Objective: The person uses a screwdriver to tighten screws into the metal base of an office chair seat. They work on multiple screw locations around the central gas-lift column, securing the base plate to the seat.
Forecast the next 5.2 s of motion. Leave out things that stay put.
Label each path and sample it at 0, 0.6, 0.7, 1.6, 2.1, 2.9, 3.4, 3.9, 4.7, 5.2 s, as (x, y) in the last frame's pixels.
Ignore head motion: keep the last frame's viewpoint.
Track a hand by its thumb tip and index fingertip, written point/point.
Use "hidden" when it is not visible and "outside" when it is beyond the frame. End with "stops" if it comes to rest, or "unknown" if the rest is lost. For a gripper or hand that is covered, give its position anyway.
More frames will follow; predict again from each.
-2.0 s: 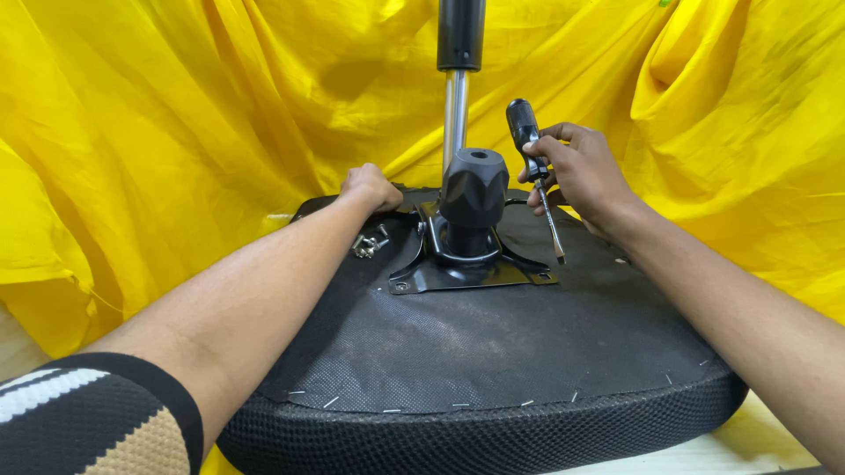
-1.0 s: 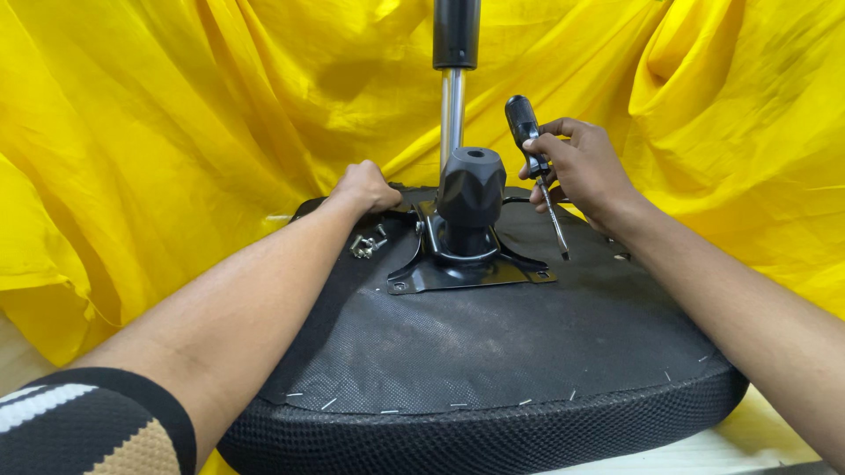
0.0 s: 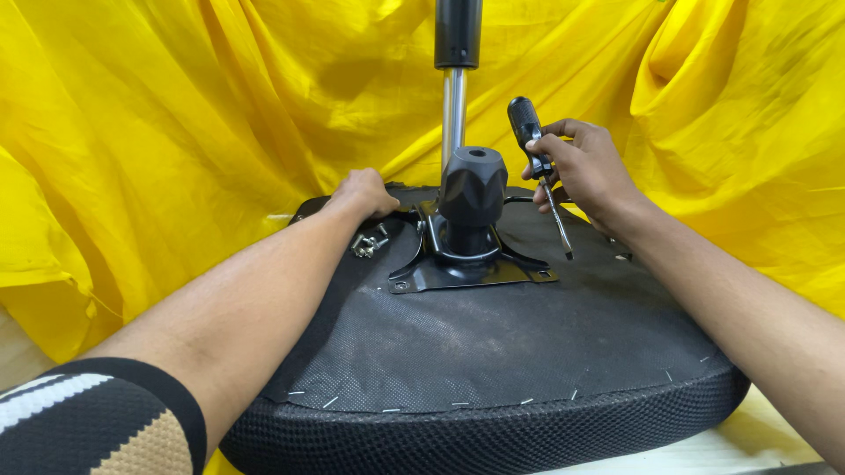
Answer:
black-handled screwdriver: (537, 161) (537, 161) (538, 161) (536, 160) (534, 159) (533, 161) (535, 163) (557, 135) (537, 181) (517, 198)
right hand: (534, 143)/(534, 142) (535, 143)/(534, 142) (535, 143)/(534, 142) (532, 144)/(532, 143) (530, 143)/(531, 143) (529, 144)/(529, 143) (529, 148)/(528, 147) (552, 125)/(555, 125) (532, 151)/(539, 165) (515, 168)/(515, 185)

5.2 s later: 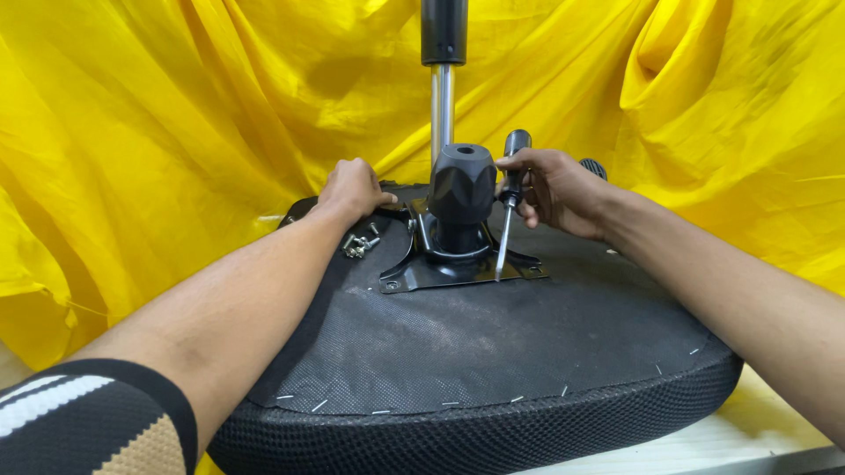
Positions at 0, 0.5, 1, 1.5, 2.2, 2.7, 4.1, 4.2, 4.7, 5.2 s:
black-handled screwdriver: (511, 193) (532, 191) (521, 184) (531, 177) (536, 173) (536, 173) (543, 170) (543, 170) (544, 169) (527, 167)
small metal screw: hidden hidden hidden hidden hidden hidden hidden hidden (382, 197) (285, 211)
left hand: (390, 202)/(373, 195) (381, 202)/(390, 201) (389, 195)/(359, 183) (386, 197)/(363, 194) (393, 195)/(374, 195) (393, 191)/(379, 189) (386, 202)/(382, 194) (384, 200)/(370, 196) (386, 182)/(367, 184) (274, 203)/(279, 199)
right hand: (508, 163)/(509, 180) (522, 162)/(526, 186) (515, 159)/(523, 174) (520, 146)/(529, 164) (526, 144)/(537, 159) (528, 143)/(540, 158) (531, 137)/(545, 152) (532, 137)/(544, 152) (534, 136)/(545, 153) (509, 137)/(518, 140)

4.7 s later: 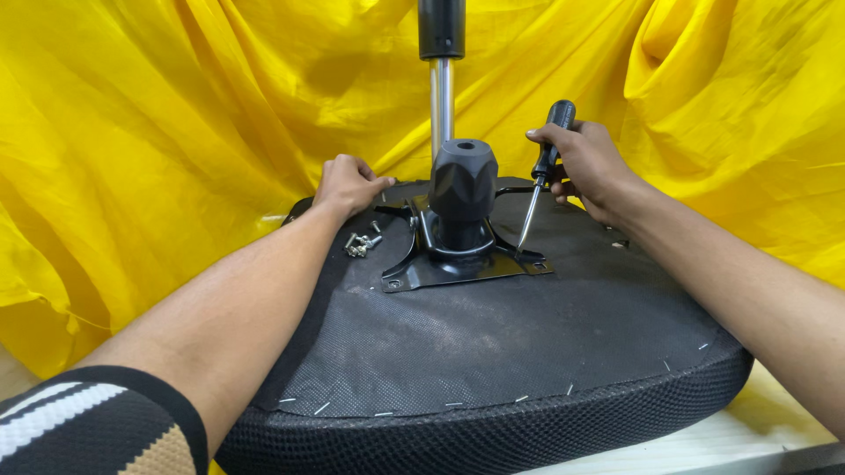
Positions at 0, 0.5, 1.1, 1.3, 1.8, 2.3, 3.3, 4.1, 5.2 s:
black-handled screwdriver: (545, 165) (528, 164) (515, 166) (498, 154) (337, 147) (298, 145) (278, 147) (282, 153) (285, 153)
small metal screw: (383, 197) (287, 214) (307, 227) (336, 212) (314, 222) (292, 232) (296, 226) hidden hidden
left hand: (387, 182)/(368, 184) (275, 206)/(280, 202) (294, 230)/(302, 222) (327, 221)/(330, 212) (301, 202)/(314, 195) (272, 212)/(291, 203) (296, 228)/(294, 216) (293, 234)/(289, 221) (273, 229)/(287, 222)
right hand: (534, 132)/(546, 149) (509, 133)/(518, 137) (489, 130)/(502, 122) (466, 120)/(483, 105) (309, 107)/(337, 122) (281, 95)/(304, 113) (247, 110)/(292, 123) (277, 193)/(289, 199) (279, 192)/(290, 195)

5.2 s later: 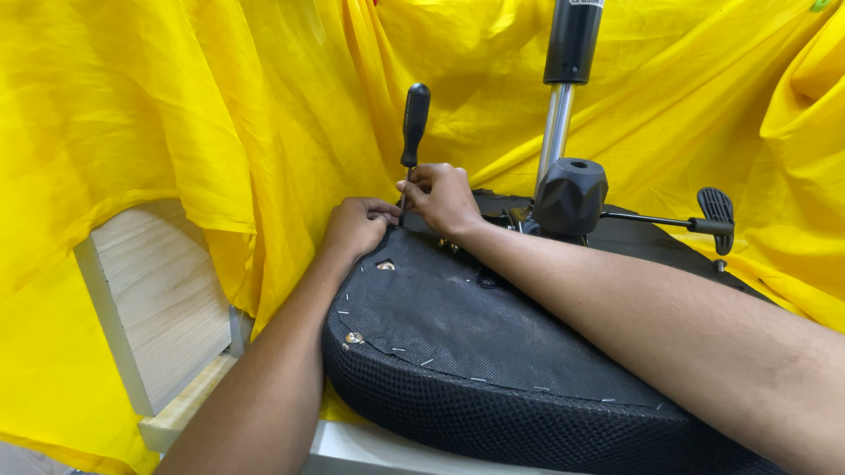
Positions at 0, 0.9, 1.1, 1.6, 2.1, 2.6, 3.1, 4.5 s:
black-handled screwdriver: (411, 150) (416, 146) (408, 143) (413, 141) (408, 142) (410, 145) (430, 135) (398, 156)
left hand: (386, 216)/(397, 211) (398, 211)/(402, 203) (399, 207)/(405, 204) (402, 210)/(406, 206) (405, 213)/(397, 207) (387, 214)/(398, 210) (400, 224)/(400, 220) (388, 219)/(399, 213)
right hand: (401, 184)/(407, 187) (405, 180)/(409, 182) (401, 179)/(406, 176) (400, 155)/(423, 150) (405, 140)/(413, 121) (407, 137)/(419, 101) (425, 128)/(445, 94) (382, 140)/(397, 133)

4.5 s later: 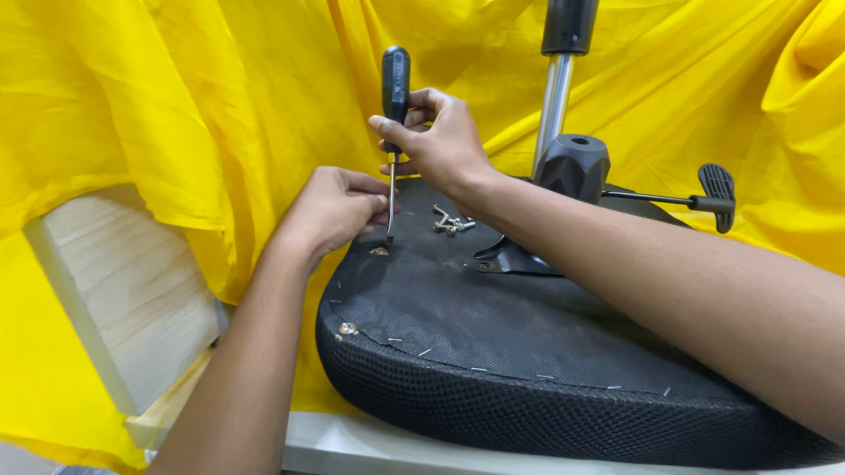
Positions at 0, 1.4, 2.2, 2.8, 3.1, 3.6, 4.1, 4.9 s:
left hand: (384, 205)/(395, 199) (389, 223)/(397, 210) (393, 227)/(393, 214) (400, 231)/(382, 214) (394, 219)/(397, 204) (399, 221)/(388, 218) (396, 210)/(391, 206) (397, 214)/(389, 208)
right hand: (377, 121)/(393, 115) (382, 134)/(391, 129) (384, 133)/(385, 113) (371, 122)/(383, 103) (367, 140)/(375, 127) (360, 146)/(375, 148) (374, 136)/(384, 133) (364, 140)/(391, 144)

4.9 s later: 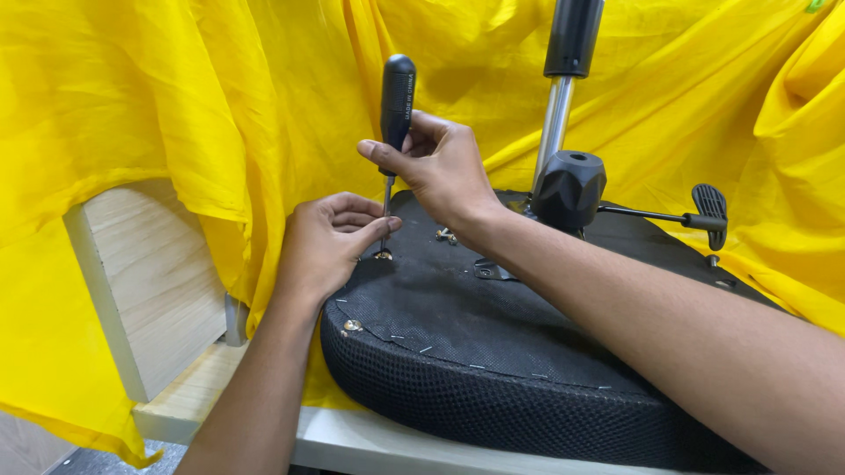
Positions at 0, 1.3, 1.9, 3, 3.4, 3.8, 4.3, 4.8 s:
black-handled screwdriver: (391, 149) (385, 150) (376, 147) (423, 133) (433, 133) (433, 137) (447, 128) (424, 146)
left hand: (394, 223)/(387, 216) (391, 223)/(375, 220) (387, 217)/(383, 214) (384, 236)/(388, 224) (379, 259)/(388, 254) (394, 259)/(374, 259) (378, 259)/(386, 253) (381, 235)/(397, 222)
right hand: (365, 150)/(390, 154) (369, 162)/(380, 134) (364, 159)/(366, 152) (384, 121)/(389, 121) (401, 120)/(412, 128) (402, 127)/(410, 132) (418, 112)/(424, 138) (390, 127)/(417, 158)

